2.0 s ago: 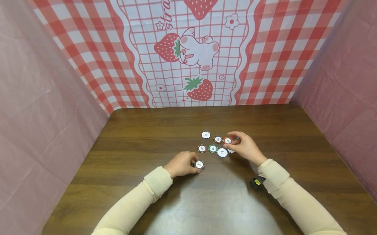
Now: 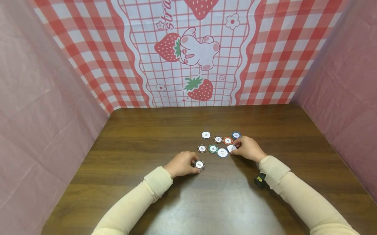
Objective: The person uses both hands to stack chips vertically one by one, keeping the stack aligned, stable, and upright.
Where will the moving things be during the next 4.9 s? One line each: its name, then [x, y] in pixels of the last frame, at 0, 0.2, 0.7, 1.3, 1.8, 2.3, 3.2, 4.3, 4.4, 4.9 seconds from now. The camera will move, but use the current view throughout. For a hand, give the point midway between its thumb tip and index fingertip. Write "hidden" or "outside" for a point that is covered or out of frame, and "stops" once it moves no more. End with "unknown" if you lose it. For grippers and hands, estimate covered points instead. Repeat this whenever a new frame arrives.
white poker chip with purple edge: [232, 149] [231, 148] [225, 146] [211, 149] [204, 154] [201, 161] [199, 164] stops
right hand: [235, 149] [234, 148] [229, 147] [216, 150] [208, 154] [205, 162] [204, 165] [205, 157] [206, 154] [219, 143]

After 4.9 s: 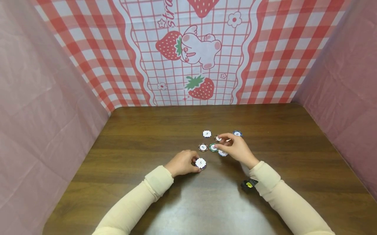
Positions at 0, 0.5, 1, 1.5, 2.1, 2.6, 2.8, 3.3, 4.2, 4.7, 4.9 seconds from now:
white poker chip with blue edge: [223, 153] [223, 153] [223, 153] [223, 152] [223, 152] [223, 152] [223, 152] [223, 149] [209, 149] [203, 158] [201, 160]
right hand: [220, 142] [226, 145] [229, 148] [227, 151] [227, 153] [227, 153] [227, 153] [226, 150] [212, 150] [206, 158] [206, 161]

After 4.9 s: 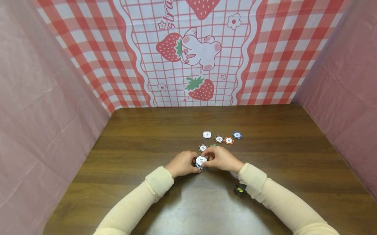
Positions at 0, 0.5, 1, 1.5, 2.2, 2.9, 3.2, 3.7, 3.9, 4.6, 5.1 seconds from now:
right hand: [206, 161] [205, 164] [205, 164] [205, 160] [214, 144] [217, 148] stops

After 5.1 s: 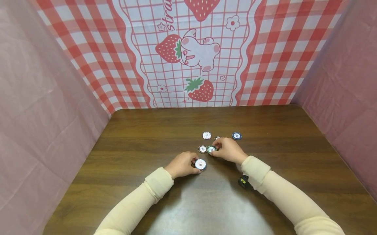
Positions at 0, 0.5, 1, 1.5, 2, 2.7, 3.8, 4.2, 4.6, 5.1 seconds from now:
green poker chip: [211, 150] [206, 154] [202, 161] [200, 163] stops
right hand: [215, 150] [210, 154] [205, 161] [203, 164] [203, 164] [203, 163] [206, 145] [206, 147] stops

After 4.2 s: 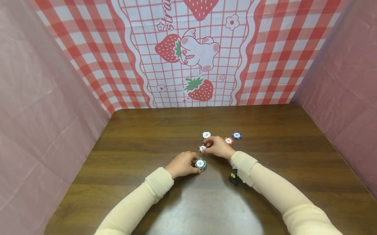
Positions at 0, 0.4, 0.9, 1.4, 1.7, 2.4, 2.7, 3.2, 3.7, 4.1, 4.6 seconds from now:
brown poker chip: [202, 149] [203, 148] [202, 149] [202, 149] [203, 149] [202, 154] [202, 158] [201, 162] stops
right hand: [206, 147] [206, 149] [206, 149] [206, 150] [207, 150] [206, 154] [206, 158] [204, 163] [204, 163] [204, 164] [207, 156]

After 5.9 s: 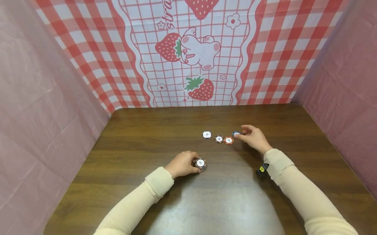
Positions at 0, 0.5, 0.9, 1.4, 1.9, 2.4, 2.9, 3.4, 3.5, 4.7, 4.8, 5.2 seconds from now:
dark blue poker chip: [236, 134] [237, 135] [236, 135] [237, 135] [237, 135] [237, 135] [236, 134] [228, 135] [226, 136] [202, 158] [201, 159] [199, 162]
right hand: [241, 131] [243, 133] [241, 134] [240, 135] [240, 135] [240, 135] [239, 134] [232, 135] [230, 136] [205, 158] [204, 160] [203, 162]

